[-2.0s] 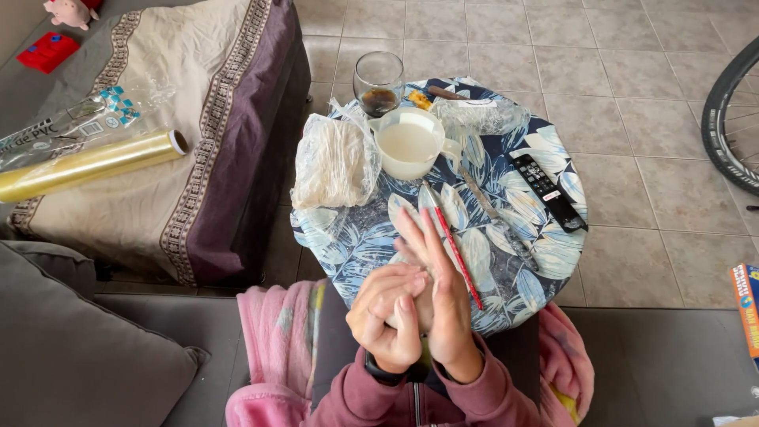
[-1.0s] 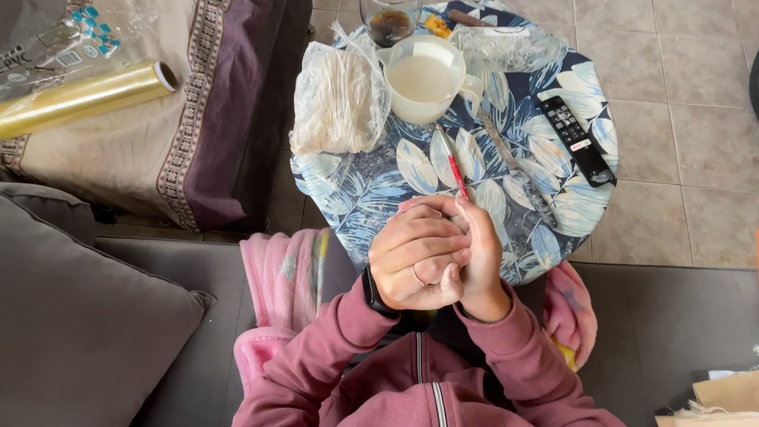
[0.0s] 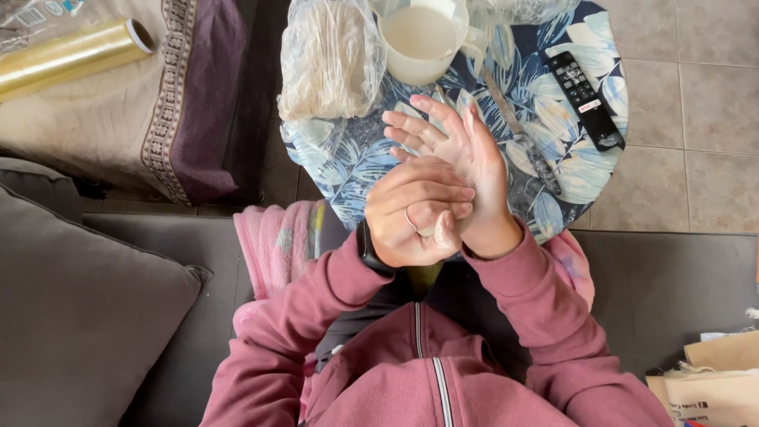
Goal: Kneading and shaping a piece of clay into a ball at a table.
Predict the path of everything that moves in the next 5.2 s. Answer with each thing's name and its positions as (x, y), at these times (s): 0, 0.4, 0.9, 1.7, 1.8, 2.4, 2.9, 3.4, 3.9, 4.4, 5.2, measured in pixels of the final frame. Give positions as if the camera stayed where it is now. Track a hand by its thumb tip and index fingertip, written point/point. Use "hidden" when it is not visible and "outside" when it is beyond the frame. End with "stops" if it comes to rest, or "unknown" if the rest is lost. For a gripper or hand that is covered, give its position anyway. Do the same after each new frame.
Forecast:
beige clay ball: (436, 232) (451, 228) (454, 243) (472, 212) (474, 208) (472, 234) (456, 228) (465, 233) (493, 230) (484, 240) (467, 188)
left hand: (456, 213)/(470, 213) (474, 221)/(483, 210) (433, 204)/(466, 236) (499, 235)/(515, 202) (482, 279)/(528, 175) (434, 221)/(509, 205) (415, 211)/(468, 162) (433, 211)/(487, 186) (509, 261)/(499, 179) (480, 276)/(494, 182) (436, 238)/(455, 148)
right hand: (474, 102)/(413, 100) (507, 141)/(452, 105) (500, 130)/(434, 83) (501, 160)/(463, 142) (519, 153)/(469, 139) (554, 186)/(562, 77) (504, 214)/(468, 150) (503, 215)/(449, 204) (592, 175)/(552, 103) (559, 163)/(483, 119) (503, 178)/(461, 146)

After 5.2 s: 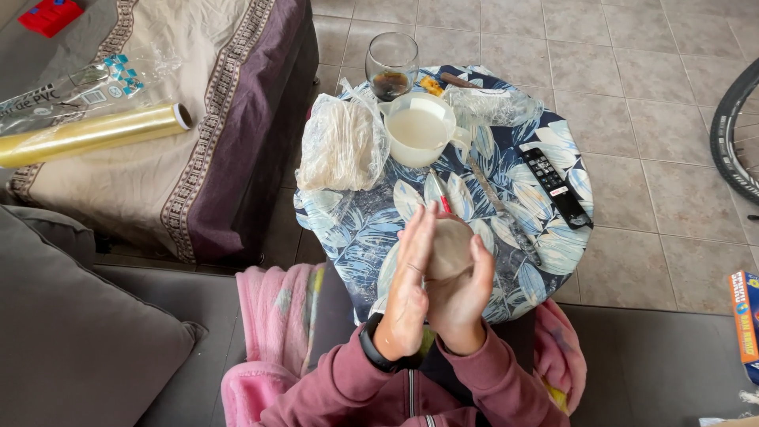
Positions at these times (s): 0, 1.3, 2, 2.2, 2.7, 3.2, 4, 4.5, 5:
beige clay ball: (447, 248) (428, 286) (432, 296) (419, 278) (455, 320) (445, 305) (443, 286) stops
left hand: (420, 286)/(435, 215) (446, 277)/(445, 258) (418, 299)/(444, 263) (399, 279)/(432, 246) (456, 324)/(484, 281) (434, 310)/(448, 251) (413, 281)/(448, 236) (417, 270)/(446, 267) (410, 271)/(414, 202)
right hand: (478, 241)/(442, 215) (453, 278)/(434, 271) (481, 330)/(459, 241) (457, 332)/(441, 262) (501, 302)/(467, 224) (481, 284)/(434, 248) (513, 263)/(480, 249) (486, 273)/(454, 220) (485, 304)/(460, 247)

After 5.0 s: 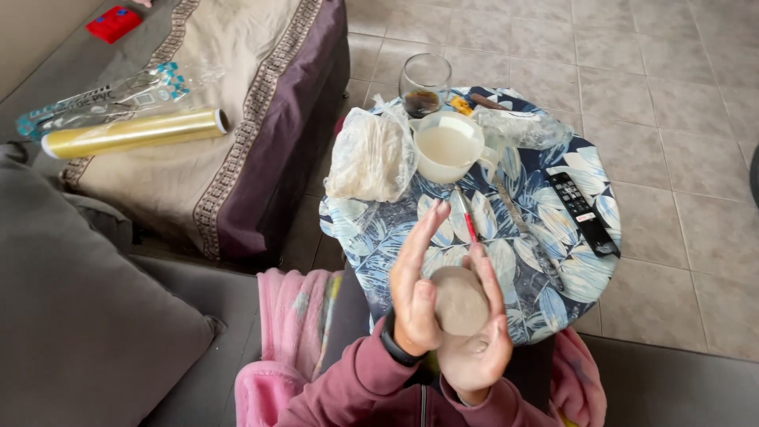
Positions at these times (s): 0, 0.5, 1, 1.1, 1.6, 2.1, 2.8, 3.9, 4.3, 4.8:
beige clay ball: (458, 301) (482, 316) (477, 322) (471, 315) (444, 297) (458, 296) (478, 324) (470, 302) (484, 311) (476, 316)
left hand: (431, 280)/(438, 212) (469, 307)/(491, 282) (480, 307)/(496, 309) (473, 299)/(488, 298) (449, 294)/(475, 272) (431, 305)/(462, 258) (472, 299)/(499, 300) (450, 299)/(462, 244) (484, 313)/(497, 275) (473, 302)/(490, 284)
right hand: (502, 318)/(479, 259) (549, 266)/(518, 194) (518, 261)/(465, 196) (522, 268)/(485, 202) (496, 307)/(471, 239) (503, 331)/(485, 264) (539, 289)/(514, 204) (516, 293)/(481, 236) (547, 280)/(506, 209) (539, 261)/(485, 212)

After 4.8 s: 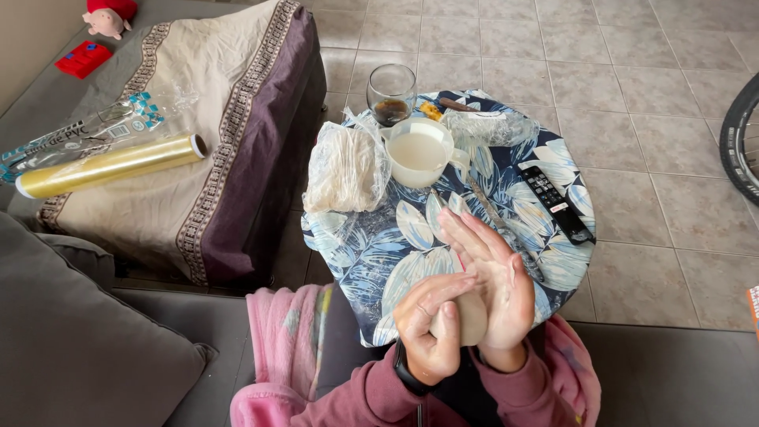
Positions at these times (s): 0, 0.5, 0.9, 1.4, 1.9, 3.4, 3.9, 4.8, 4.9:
beige clay ball: (463, 318) (423, 312) (455, 294) (469, 331) (443, 317) (447, 327) (486, 306) (443, 315) (445, 315)
left hand: (458, 304)/(472, 285) (388, 316)/(420, 277) (426, 305)/(456, 245) (450, 310)/(492, 306) (406, 306)/(448, 281) (401, 330)/(426, 272) (450, 311)/(481, 260) (362, 319)/(395, 238) (350, 317)/(403, 237)
right hand: (517, 259)/(463, 216) (473, 332)/(437, 267) (476, 343)/(469, 259) (517, 260)/(472, 204) (500, 299)/(472, 235) (490, 363)/(467, 278) (578, 279)/(526, 198) (495, 356)/(449, 277) (492, 353)/(450, 286)

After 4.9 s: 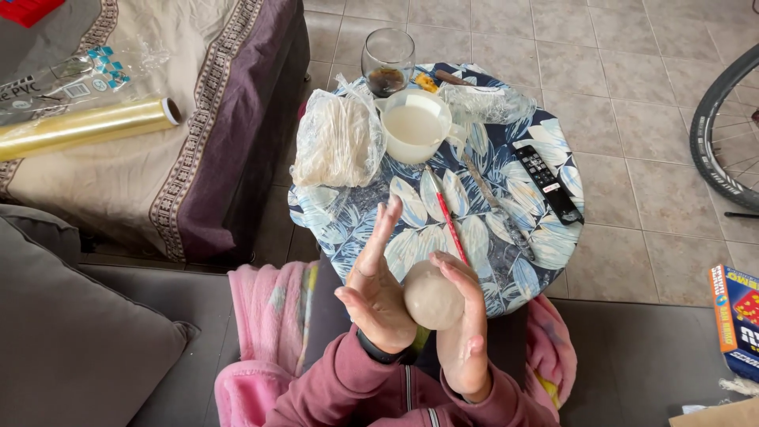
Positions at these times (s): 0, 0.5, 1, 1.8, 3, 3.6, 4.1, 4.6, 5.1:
beige clay ball: (434, 295) (480, 307) (445, 316) (458, 315) (415, 280) (508, 298) (458, 315) (452, 317) (446, 306)
left hand: (337, 296)/(394, 215) (456, 336)/(487, 248) (397, 333)/(373, 264) (444, 308)/(429, 232) (313, 281)/(325, 202) (475, 338)/(505, 267) (462, 320)/(428, 256) (433, 305)/(405, 231) (417, 293)/(402, 215)
right hand: (479, 334)/(438, 267) (576, 305)/(563, 210) (512, 326)/(452, 239) (531, 301)/(474, 214) (480, 335)/(440, 252) (618, 252)/(591, 169) (524, 327)/(454, 240) (500, 337)/(471, 250) (446, 331)/(462, 271)

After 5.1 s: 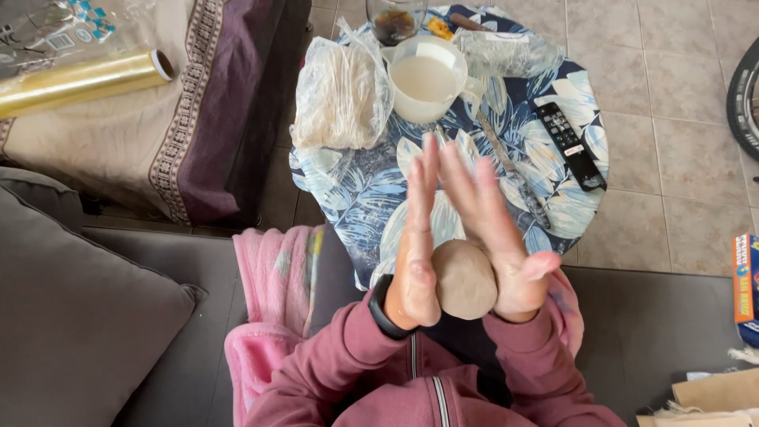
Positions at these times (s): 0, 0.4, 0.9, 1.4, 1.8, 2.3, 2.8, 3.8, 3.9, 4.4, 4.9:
beige clay ball: (463, 279) (464, 274) (465, 298) (467, 248) (437, 219) (475, 229) (421, 226) (464, 263) (449, 285) (466, 309) (477, 306)
left hand: (431, 264)/(418, 176) (422, 302)/(398, 211) (443, 280)/(457, 225) (450, 240)/(442, 177) (404, 186)/(430, 176) (418, 212)/(387, 154) (384, 195)/(416, 159) (403, 225)/(404, 156) (394, 206)/(396, 156) (455, 276)/(457, 189) (467, 332)/(485, 261)
right hand: (459, 304)/(483, 242) (432, 297)/(489, 273) (489, 295)/(448, 275) (551, 230)/(512, 174) (536, 214)/(517, 163) (519, 207)/(501, 179) (522, 241)/(496, 131) (508, 204)/(453, 155) (512, 249)/(460, 167) (496, 315)/(475, 238) (545, 250)/(478, 168)

